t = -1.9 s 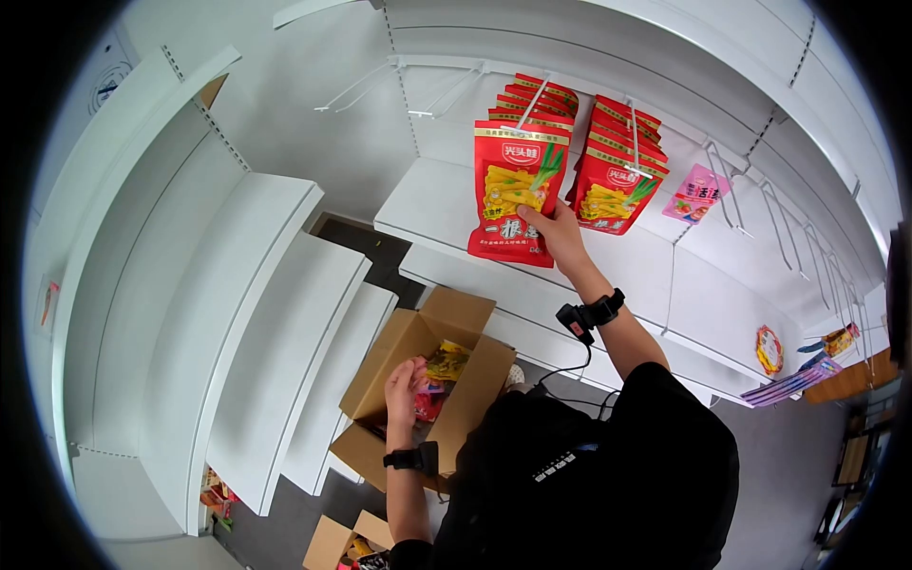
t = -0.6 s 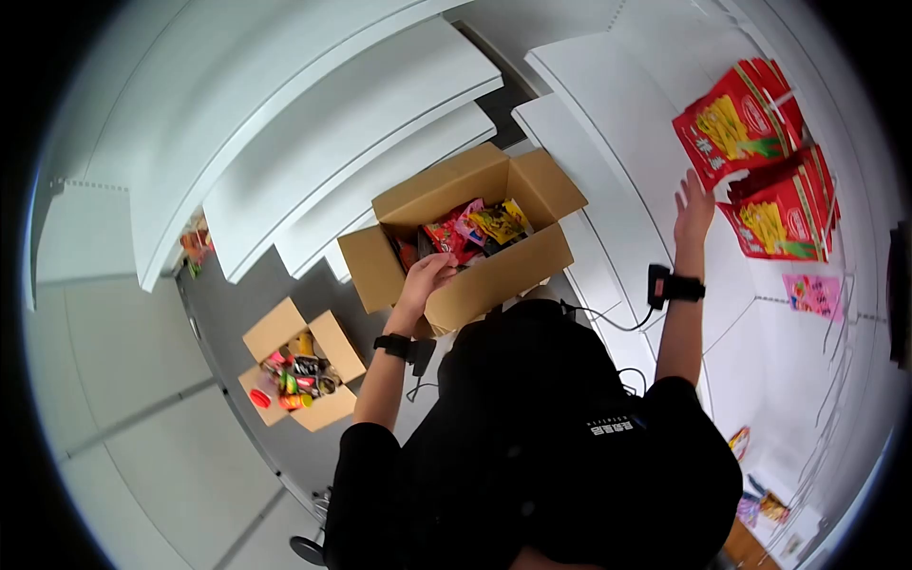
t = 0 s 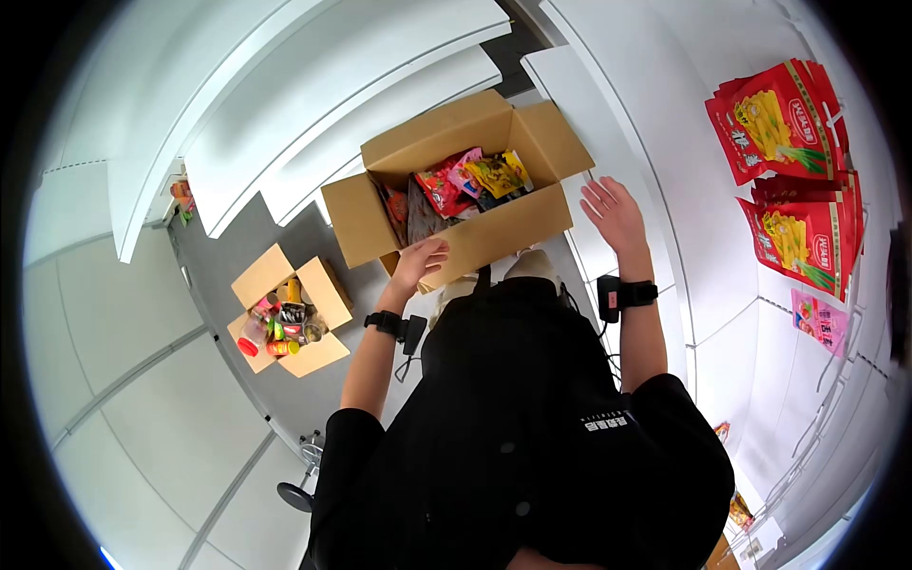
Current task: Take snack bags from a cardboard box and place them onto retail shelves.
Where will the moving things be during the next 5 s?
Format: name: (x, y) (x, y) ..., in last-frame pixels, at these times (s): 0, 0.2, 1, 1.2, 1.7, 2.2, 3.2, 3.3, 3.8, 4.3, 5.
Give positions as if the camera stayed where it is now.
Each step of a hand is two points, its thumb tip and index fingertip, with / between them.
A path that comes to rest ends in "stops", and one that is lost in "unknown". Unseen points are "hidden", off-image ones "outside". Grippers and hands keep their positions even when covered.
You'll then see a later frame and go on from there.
left hand: (437, 240)/(446, 243) (444, 243)/(452, 248) (410, 240)/(410, 254) (407, 237)/(409, 247) (412, 247)/(415, 250) (413, 271)/(414, 268) (449, 282)/(454, 294) (458, 278)/(462, 288) (495, 205)/(493, 210) (511, 187)/(507, 191) (507, 181)/(502, 184)
right hand: (614, 182)/(602, 179) (603, 185)/(591, 183) (561, 192)/(545, 208) (539, 193)/(529, 218) (512, 203)/(510, 206) (519, 223)/(516, 225) (529, 218)/(516, 232) (537, 214)/(524, 226) (587, 212)/(574, 215) (605, 221)/(591, 226) (607, 225)/(593, 231)

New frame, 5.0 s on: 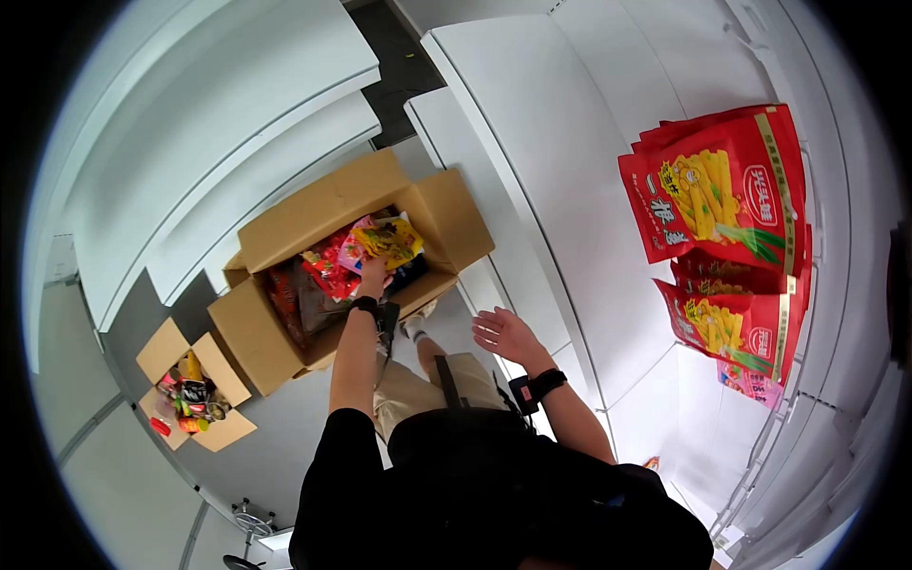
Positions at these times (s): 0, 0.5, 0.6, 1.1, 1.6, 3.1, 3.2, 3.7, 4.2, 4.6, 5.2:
yellow candy bag: (390, 241) (390, 293) (394, 305) (387, 346) (456, 395) (661, 454) (674, 461) (700, 456) (710, 429) (733, 404) (750, 382)
left hand: (387, 255)/(383, 257) (371, 297)/(378, 297) (365, 308)/(375, 307) (358, 394)/(370, 390) (366, 419)/(374, 420) (628, 466)/(631, 453) (644, 474)/(646, 461) (672, 466)/(674, 452) (678, 441)/(685, 414) (665, 416)/(678, 385) (653, 415)/(660, 382)
right hand: (498, 308)/(482, 315) (446, 320)/(426, 332) (432, 325)/(411, 340) (425, 343)/(408, 330) (495, 413)/(484, 387) (678, 480)/(676, 469) (689, 487)/(688, 472) (713, 483)/(714, 468) (724, 461)/(724, 447) (741, 428)/(743, 414) (767, 402)/(764, 389)

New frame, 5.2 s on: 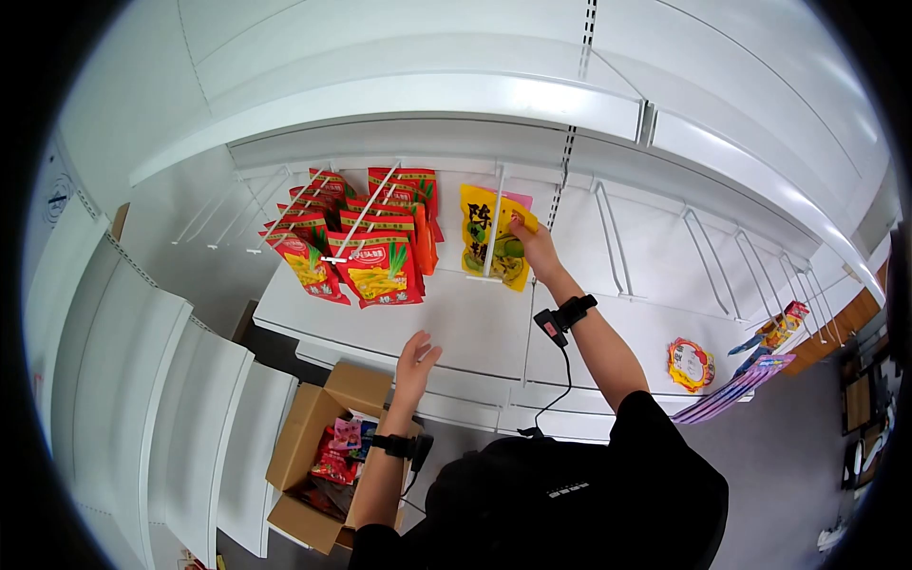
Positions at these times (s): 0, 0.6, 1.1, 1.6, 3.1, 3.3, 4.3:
left hand: (436, 351)/(425, 332) (432, 361)/(419, 344) (436, 371)/(430, 360) (444, 392)/(450, 393) (329, 487)/(334, 487) (318, 475)/(324, 476) (340, 435)/(345, 438)
right hand: (514, 220)/(507, 221) (516, 212)/(510, 211) (532, 223)/(527, 222) (549, 277)/(546, 274) (351, 410)/(352, 410) (334, 398)/(334, 400) (373, 386)/(372, 391)

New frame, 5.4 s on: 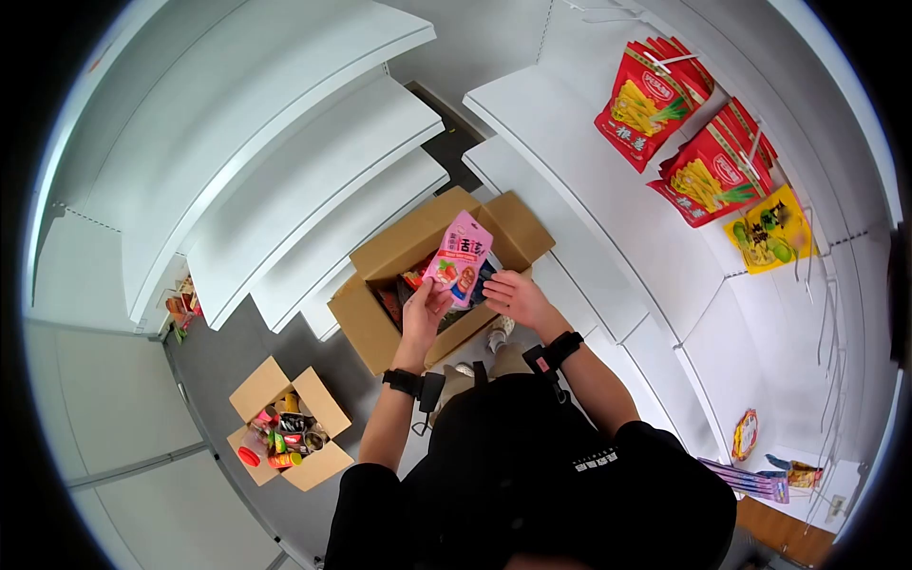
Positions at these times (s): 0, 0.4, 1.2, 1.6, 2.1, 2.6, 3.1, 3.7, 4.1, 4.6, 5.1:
pink candy bag: (459, 258) (496, 278) (663, 297) (724, 307) (765, 304) (766, 297) (769, 274) (775, 239) stops
left hand: (426, 281)/(436, 284) (450, 303)/(462, 313) (598, 309)/(601, 311) (665, 314)/(664, 316) (680, 314)/(679, 312) (678, 312)/(676, 311) (676, 311)/(674, 311) (663, 313)/(662, 313) (659, 313)/(658, 314) (638, 312)/(635, 311) (549, 321)/(549, 323)
right hand: (504, 273)/(492, 277) (518, 282)/(501, 273) (689, 308)/(680, 297) (743, 319)/(736, 311) (781, 317)/(774, 306) (780, 307)/(773, 299) (780, 283)/(776, 278) (781, 245)/(775, 242) (784, 244)/(779, 240) (776, 268)/(776, 264) (718, 297)/(711, 292)

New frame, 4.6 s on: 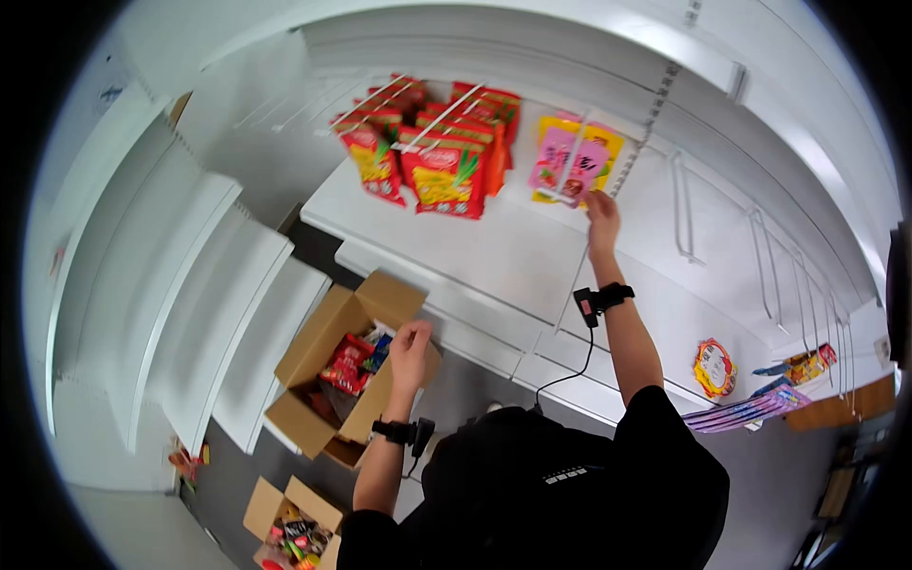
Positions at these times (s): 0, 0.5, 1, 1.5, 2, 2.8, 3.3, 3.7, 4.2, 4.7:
blue mint candy bag: (378, 352) (378, 352) (378, 352) (378, 352) (378, 352) (373, 346) (346, 359) (321, 370) (324, 377) (331, 362)
left hand: (427, 327)/(430, 327) (370, 367)/(374, 368) (333, 395)/(338, 398) (341, 380)/(344, 386) (358, 363)/(362, 370) (365, 353)/(366, 355) (335, 357)/(338, 357) (311, 373)/(317, 371) (303, 406)/(311, 407) (308, 406)/(316, 406)
right hand: (590, 195)/(595, 191) (524, 268)/(524, 266) (422, 319)/(421, 320) (391, 321)/(388, 325) (398, 329)/(400, 340) (418, 312)/(416, 322) (388, 335)/(387, 347) (356, 360)/(358, 379) (342, 359)/(338, 362) (344, 343)/(339, 341)

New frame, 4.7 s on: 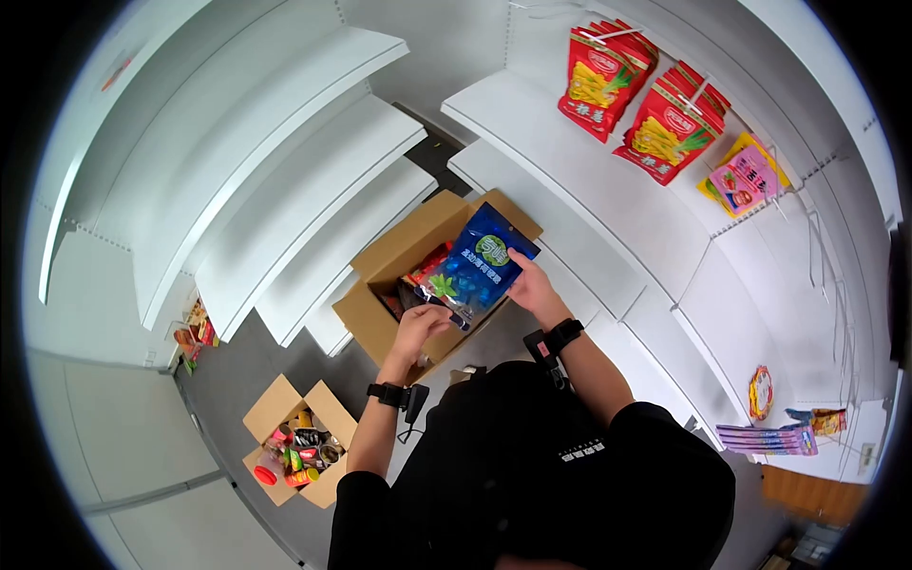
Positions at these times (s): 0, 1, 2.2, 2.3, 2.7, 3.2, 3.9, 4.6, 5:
blue mint candy bag: (479, 266) (639, 250) (732, 237) (733, 234) (732, 234) (734, 224) (740, 195) (742, 192) (740, 187)
left hand: (440, 310)/(448, 312) (558, 282)/(560, 281) (615, 301)/(614, 301) (614, 303)/(613, 303) (609, 302)/(608, 302) (608, 299)/(607, 299) (602, 300)/(601, 299) (596, 298)/(596, 298) (589, 301)/(589, 303)
right hand: (511, 251)/(499, 246) (675, 245)/(667, 237) (768, 237)/(759, 231) (769, 234)/(761, 229) (769, 233)/(760, 226) (768, 224)/(760, 218) (769, 197)/(761, 193) (770, 192)/(763, 189) (767, 203)/(762, 198)

